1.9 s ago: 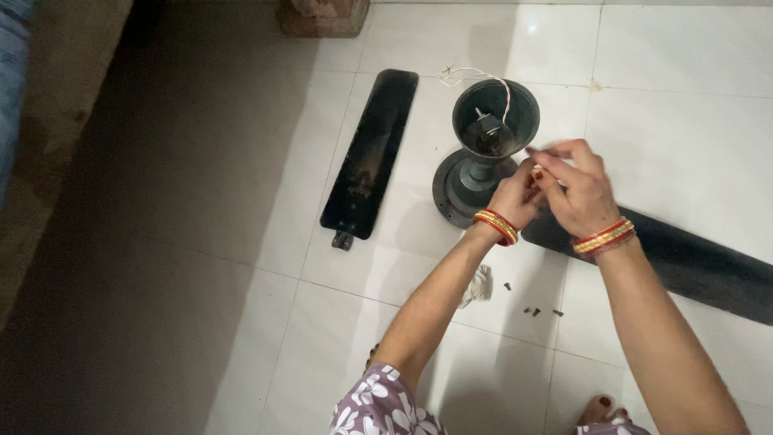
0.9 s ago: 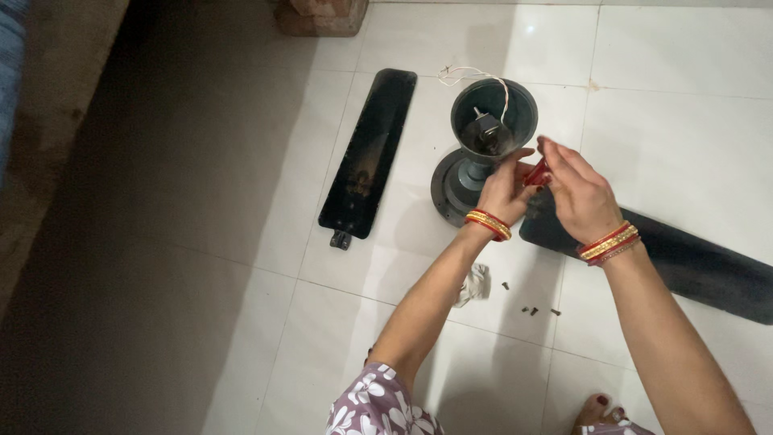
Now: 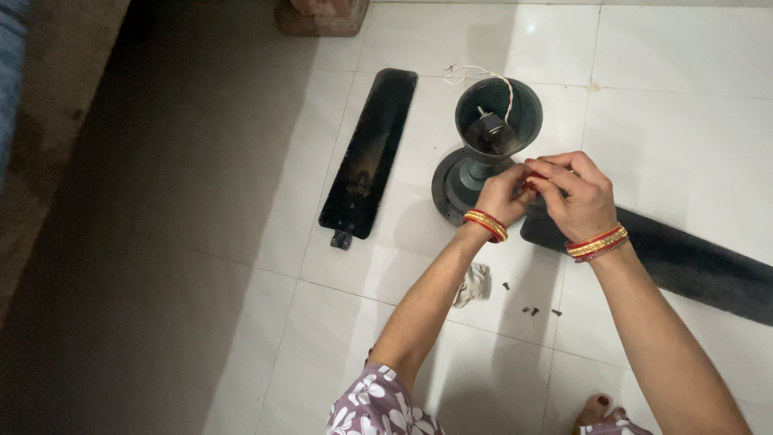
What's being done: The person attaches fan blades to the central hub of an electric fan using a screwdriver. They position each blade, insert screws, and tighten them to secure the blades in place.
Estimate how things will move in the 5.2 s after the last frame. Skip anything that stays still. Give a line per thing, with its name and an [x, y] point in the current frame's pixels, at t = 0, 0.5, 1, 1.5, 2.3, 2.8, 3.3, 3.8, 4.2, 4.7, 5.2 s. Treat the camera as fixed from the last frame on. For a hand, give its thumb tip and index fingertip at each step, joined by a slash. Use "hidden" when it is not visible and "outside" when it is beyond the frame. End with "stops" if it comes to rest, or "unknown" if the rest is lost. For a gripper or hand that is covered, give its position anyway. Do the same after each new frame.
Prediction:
red-handled screwdriver: [531, 181] [540, 175] [547, 174] [542, 177] [536, 184] [537, 184] [538, 177] [543, 172] [545, 170] [546, 175] [536, 175]
left hand: [534, 193]/[535, 170] [525, 203]/[526, 171] [510, 245]/[519, 220] [512, 239]/[517, 226] [512, 228]/[520, 223] [512, 232]/[519, 224] [511, 233]/[520, 226] [511, 234]/[519, 225] [514, 234]/[519, 222] [536, 182]/[531, 164] [549, 179]/[544, 167]
right hand: [535, 178]/[531, 162] [547, 174]/[546, 149] [563, 169]/[563, 146] [552, 174]/[547, 159] [545, 186]/[539, 172] [548, 183]/[545, 169] [553, 174]/[543, 153] [564, 164]/[557, 140] [564, 159]/[557, 135] [550, 167]/[558, 141] [551, 176]/[539, 157]

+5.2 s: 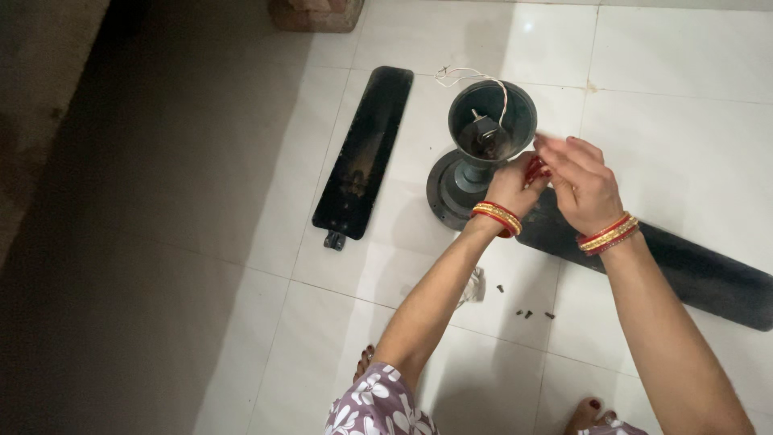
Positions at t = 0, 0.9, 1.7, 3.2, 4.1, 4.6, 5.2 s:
left hand: [548, 175]/[542, 163] [541, 176]/[542, 149] [536, 179]/[539, 137] [541, 181]/[537, 144] [537, 187]/[538, 163] [534, 184]/[538, 157] [538, 188]/[535, 153]
right hand: [551, 172]/[540, 152] [539, 166]/[541, 147] [536, 173]/[541, 155] [545, 172]/[544, 143] [534, 176]/[541, 151] [550, 162]/[555, 147] [551, 170]/[536, 147]

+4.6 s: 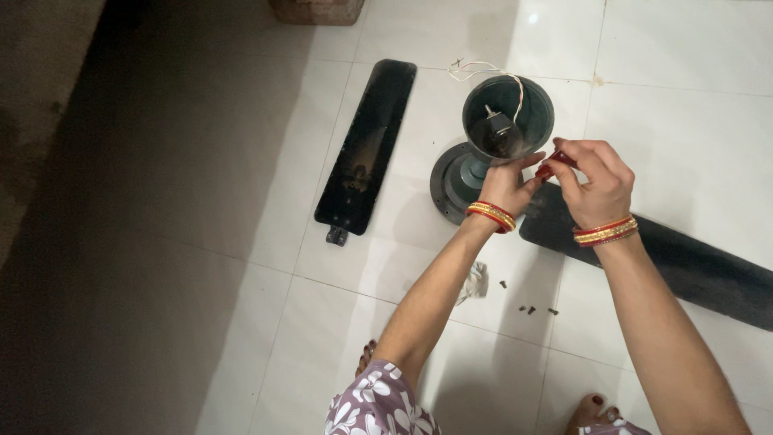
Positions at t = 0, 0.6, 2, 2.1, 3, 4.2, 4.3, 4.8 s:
red-handled screwdriver: [547, 169] [546, 178] [545, 168] [547, 167] [498, 240] [497, 251] stops
black fan blade: [366, 147] [366, 147] [366, 147] [366, 147] [366, 147] [366, 147] [363, 129] [366, 124]
left hand: [539, 179]/[542, 151] [542, 182]/[539, 147] [532, 182]/[535, 156] [530, 178]/[533, 152] [448, 239]/[450, 231] [373, 201]/[359, 182] [367, 200]/[348, 182] [376, 201]/[350, 188]
right hand: [556, 156]/[561, 142] [557, 166]/[541, 142] [557, 165]/[554, 139] [556, 161]/[559, 139] [536, 236]/[540, 229] [399, 208]/[406, 196] [395, 207]/[402, 195] [380, 194]/[387, 189]

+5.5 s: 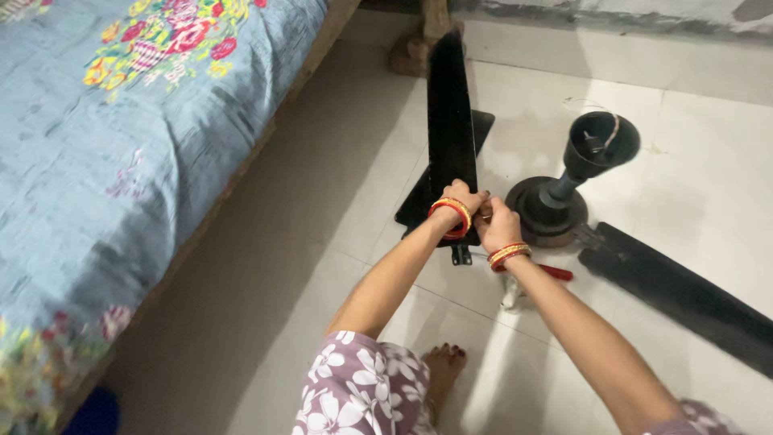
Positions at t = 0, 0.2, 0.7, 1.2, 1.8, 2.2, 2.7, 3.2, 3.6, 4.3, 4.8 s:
black fan blade: [452, 135] [448, 155] [413, 213] [415, 241] [425, 246] [423, 252] [423, 252] [423, 252] [425, 258] [427, 264] [430, 264]
small dark screw: [603, 315] [603, 315] [603, 315] [603, 315] [603, 315] [607, 323] [613, 334] [592, 300] [519, 253] [511, 254] [520, 245]
left hand: [487, 191]/[459, 188] [485, 211]/[456, 208] [448, 231]/[442, 221] [461, 257]/[450, 253] [483, 268]/[480, 261] [546, 290]/[556, 287] [559, 311]/[560, 312] [544, 299]/[549, 298] [485, 230]/[476, 229] [482, 233]/[468, 229] [481, 232]/[465, 238]
right hand: [479, 214]/[483, 205] [483, 235]/[485, 226] [478, 249]/[475, 243] [485, 253]/[482, 246] [499, 268]/[497, 260] [574, 293]/[568, 287] [609, 341]/[608, 329] [590, 305]/[594, 302] [520, 257]/[523, 254] [512, 261]/[514, 257] [522, 249]/[524, 246]

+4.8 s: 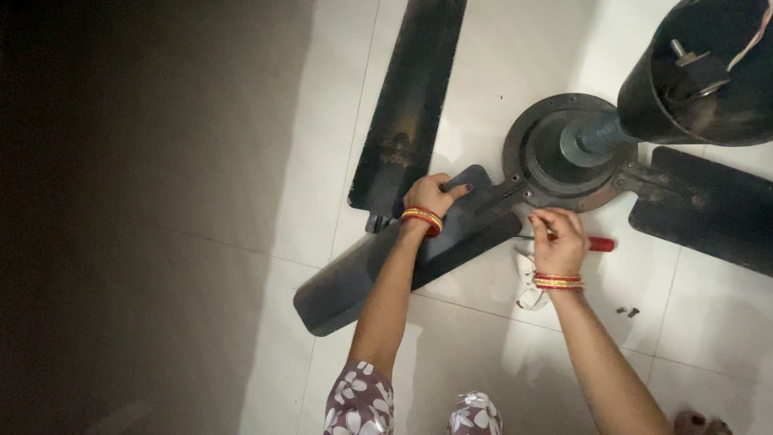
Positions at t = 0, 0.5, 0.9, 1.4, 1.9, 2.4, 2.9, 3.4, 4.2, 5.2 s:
small dark screw: [530, 215] [534, 193] [526, 191] [521, 193] [520, 194] [523, 194] [526, 195] hidden hidden hidden
left hand: [470, 188]/[448, 196] [471, 188]/[452, 191] [471, 187]/[454, 198] [471, 190]/[452, 199] [472, 189]/[451, 198] [470, 193]/[449, 198] [444, 176]/[456, 163] [511, 175]/[521, 140] [502, 203]/[483, 167] [498, 204]/[482, 170]
right hand: [534, 216]/[537, 211] [542, 200]/[542, 190] [531, 195]/[530, 189] [527, 203]/[524, 193] [522, 197]/[536, 197] [509, 205]/[540, 202] [533, 189]/[539, 184] [511, 181]/[516, 170] [521, 169]/[517, 162] [526, 183]/[522, 184]

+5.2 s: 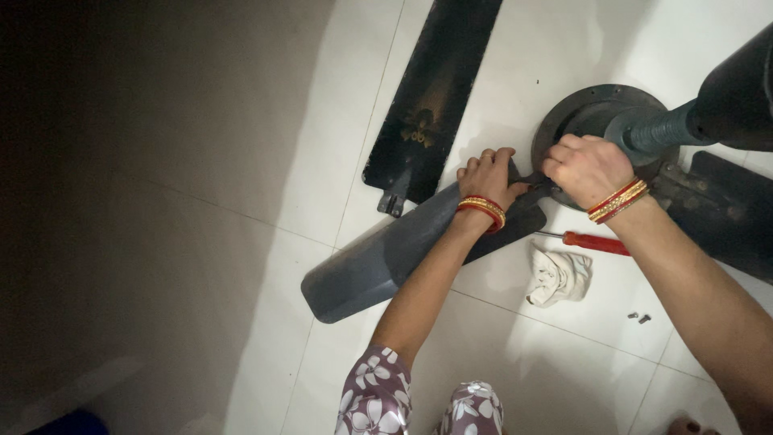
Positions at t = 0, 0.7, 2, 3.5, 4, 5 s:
red-handled screwdriver: [574, 239] [574, 239] [574, 239] [601, 232] [690, 253] [606, 157]
black fan blade: [420, 243] [421, 241] [423, 240] [431, 223] stops
left hand: [523, 189]/[510, 151] [526, 188]/[510, 149] [527, 183]/[512, 144] [542, 223]/[552, 212] [593, 219]/[595, 195] [563, 148]/[567, 135]
right hand: [559, 170]/[554, 170] [557, 180]/[556, 179] [541, 156]/[557, 163] [640, 238]/[632, 217] [717, 239]/[726, 211] [623, 156]/[625, 133]

